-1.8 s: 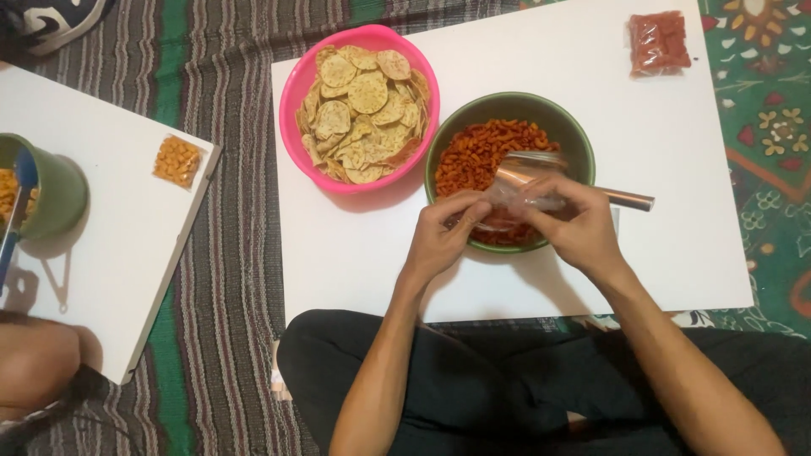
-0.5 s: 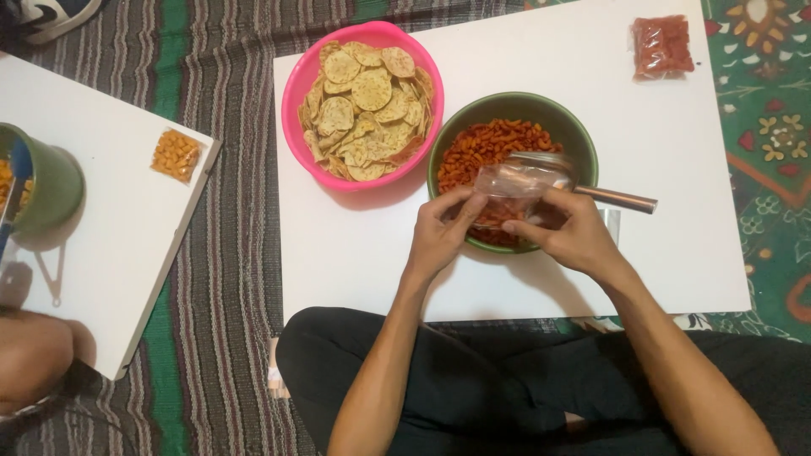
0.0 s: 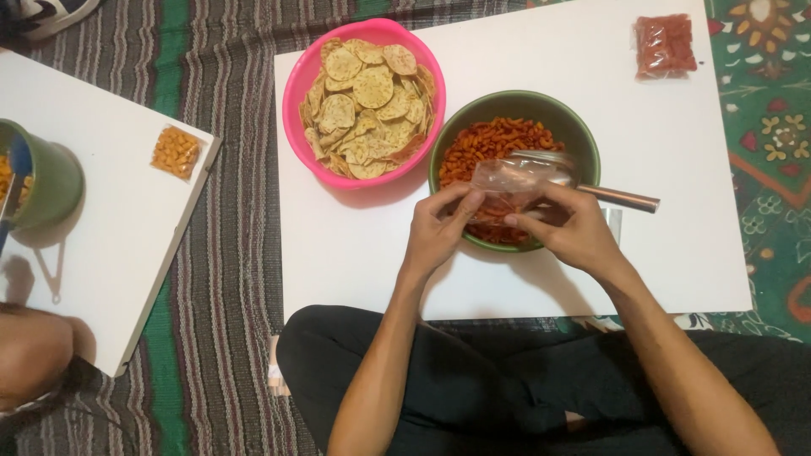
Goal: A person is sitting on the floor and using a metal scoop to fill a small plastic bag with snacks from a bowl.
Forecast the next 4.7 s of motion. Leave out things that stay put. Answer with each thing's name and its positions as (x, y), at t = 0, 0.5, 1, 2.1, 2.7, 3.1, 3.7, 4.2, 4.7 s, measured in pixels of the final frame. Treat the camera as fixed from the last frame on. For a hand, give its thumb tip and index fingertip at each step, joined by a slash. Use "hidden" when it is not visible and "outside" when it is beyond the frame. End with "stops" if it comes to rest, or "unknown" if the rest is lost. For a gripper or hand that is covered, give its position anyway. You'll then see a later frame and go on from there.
small clear plastic bag of red snacks: (507, 199) (508, 204) (505, 201) (508, 193) (521, 214) (515, 203) (513, 208) (512, 211) (506, 220)
left hand: (481, 196)/(490, 200) (483, 197)/(492, 203) (480, 196)/(488, 197) (497, 216)/(491, 192) (506, 235)/(497, 207) (499, 226)/(482, 189) (499, 228)/(484, 196) (488, 211)/(484, 188) (498, 208)/(491, 180)
right hand: (505, 228)/(512, 207) (502, 237)/(512, 226) (498, 252)/(509, 203) (502, 229)/(517, 205) (512, 228)/(516, 210) (505, 247)/(504, 193) (511, 233)/(516, 201) (518, 221)/(520, 191) (543, 210)/(553, 181)

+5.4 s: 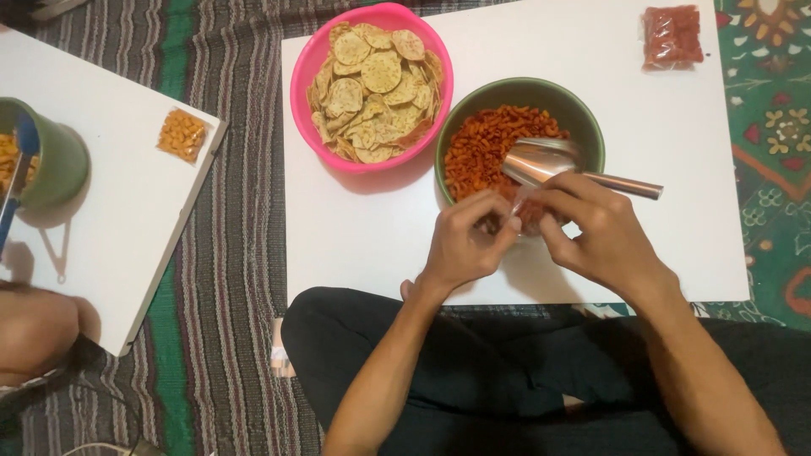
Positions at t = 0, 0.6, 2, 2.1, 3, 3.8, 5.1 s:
small clear plastic bag of red snacks: (520, 215) (517, 224) (452, 179) (451, 183) (457, 177) (474, 188) (471, 185)
metal scoop: (560, 166) (560, 166) (548, 160) (550, 164) (567, 153) (591, 117) (551, 165)
left hand: (518, 223)/(508, 234) (509, 210)/(525, 190) (430, 165)/(442, 156) (429, 167)/(439, 153) (432, 173)/(437, 142) (456, 179)/(465, 168) (467, 187)/(469, 159)
right hand: (547, 206)/(529, 205) (552, 238)/(552, 206) (557, 147)/(554, 135) (560, 148)/(555, 138) (577, 146)/(586, 128) (623, 96)/(634, 62) (563, 205)/(589, 153)

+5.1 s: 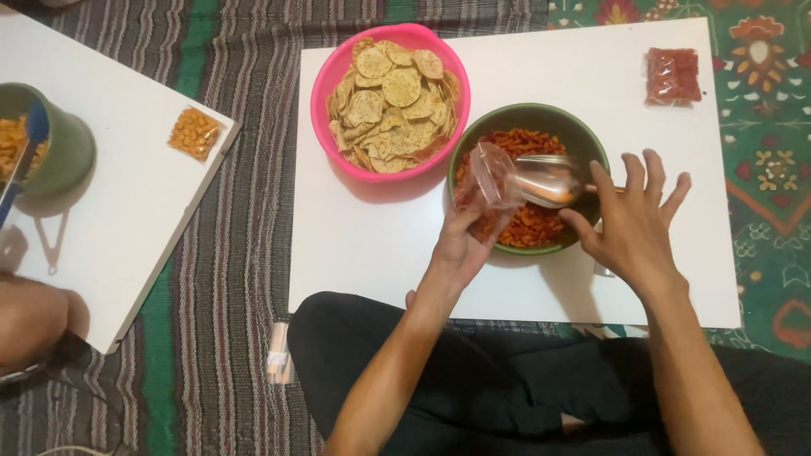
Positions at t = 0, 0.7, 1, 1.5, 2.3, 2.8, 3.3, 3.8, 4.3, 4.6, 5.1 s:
small clear plastic bag of red snacks: (487, 190) (533, 217) (536, 224) (540, 217) (519, 213) (545, 214) (531, 224) (526, 220) (536, 226) (535, 235) (451, 181)
left hand: (483, 192)/(485, 166) (522, 213)/(519, 195) (516, 213)/(518, 202) (515, 217)/(510, 211) (504, 201)/(506, 190) (526, 211)/(500, 180) (527, 214)/(527, 213) (519, 213)/(519, 214) (507, 212)/(515, 181) (529, 236)/(534, 204) (441, 181)/(444, 157)
right hand: (570, 216)/(597, 169) (524, 226)/(533, 205) (532, 228)/(536, 209) (519, 233)/(533, 207) (530, 227)/(540, 217) (570, 211)/(570, 206) (540, 222)/(536, 224) (543, 235)/(527, 220) (546, 259)/(553, 217) (568, 258)/(563, 231) (552, 191)/(575, 181)

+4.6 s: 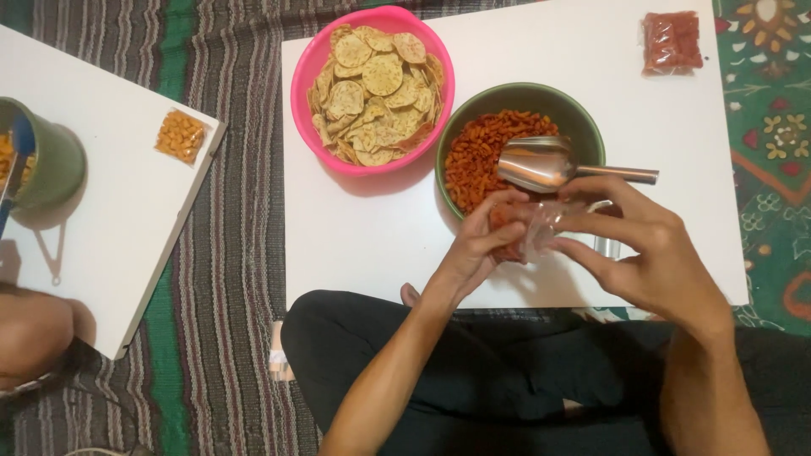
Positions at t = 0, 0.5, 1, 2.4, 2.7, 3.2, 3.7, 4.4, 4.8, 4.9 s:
small clear plastic bag of red snacks: (525, 229) (436, 176) (434, 178) (438, 183) (444, 183) (451, 187) (450, 177) (470, 178) (483, 177) (484, 180)
metal scoop: (555, 166) (546, 168) (548, 134) (521, 180) (564, 168) (555, 157) (537, 165) (614, 122) (593, 116) (584, 120)
left hand: (519, 231)/(524, 196) (425, 176)/(428, 150) (422, 177)/(427, 157) (432, 180)/(437, 159) (434, 181)/(441, 162) (442, 179)/(448, 161) (444, 176)/(440, 153) (460, 184)/(460, 167) (480, 193)/(479, 163) (482, 193)/(482, 162)
right hand: (559, 254)/(552, 226) (545, 178)/(569, 166) (568, 125)/(564, 114) (533, 180)/(506, 165) (585, 161)/(563, 144) (570, 134)/(553, 119) (551, 147)/(542, 145) (667, 103)/(632, 82) (613, 100)/(622, 60) (603, 109)/(612, 69)

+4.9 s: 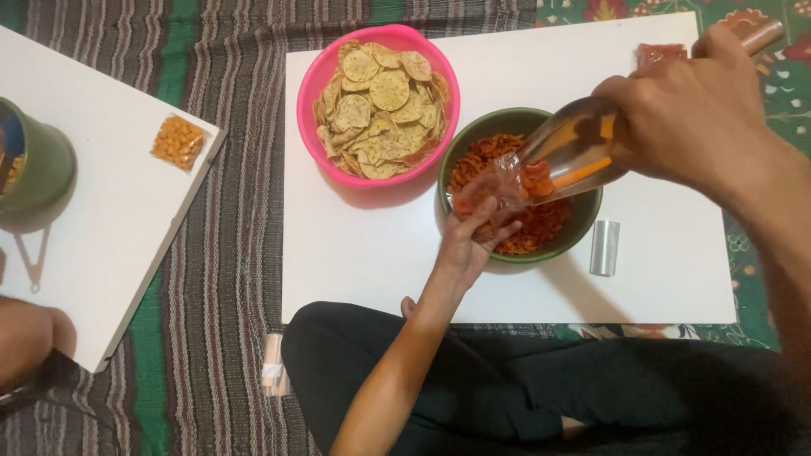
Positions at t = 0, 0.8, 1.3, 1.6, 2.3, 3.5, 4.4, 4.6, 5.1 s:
small clear plastic bag of red snacks: (492, 193) (487, 216) (506, 216) (534, 211) (538, 240) (546, 225) (533, 228) (527, 215) (527, 223)
metal scoop: (588, 141) (571, 191) (557, 197) stops
left hand: (490, 204)/(490, 176) (483, 230)/(501, 202) (506, 237)/(510, 205) (501, 224)/(527, 201) (528, 247)/(529, 215) (541, 234)/(529, 203) (522, 223)/(515, 220) (516, 220)/(512, 203) (509, 216)/(508, 211)
right hand: (605, 132)/(614, 96) (589, 210)/(602, 173) (499, 269)/(524, 190) (557, 219)/(559, 207) (547, 248)/(548, 211) (539, 230)/(547, 191) (542, 239)/(537, 216) (540, 234)/(543, 214) (531, 233)/(533, 215)

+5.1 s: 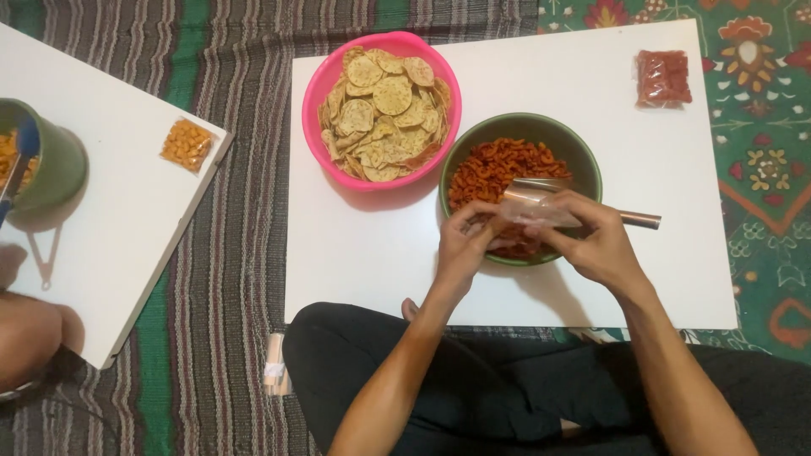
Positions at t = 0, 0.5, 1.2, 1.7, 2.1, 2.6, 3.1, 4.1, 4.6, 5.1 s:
small clear plastic bag of red snacks: (526, 225) (528, 228) (532, 231) (526, 220) (540, 231) (530, 223) (533, 225) (515, 230) (505, 220) (516, 231)
left hand: (508, 218)/(507, 213) (535, 244)/(523, 218) (537, 247)/(525, 216) (521, 238)/(512, 208) (536, 255)/(529, 204) (499, 218)/(495, 205) (495, 205)/(495, 192) (522, 231)/(497, 214) (490, 216)/(496, 216) (517, 230)/(499, 223)
right hand: (529, 236)/(532, 218) (539, 238)/(535, 227) (542, 246)/(539, 211) (538, 243)/(534, 217) (537, 229)/(538, 220) (546, 234)/(553, 209) (551, 225)/(558, 217) (530, 225)/(538, 214) (524, 228)/(524, 223) (546, 213)/(536, 219)

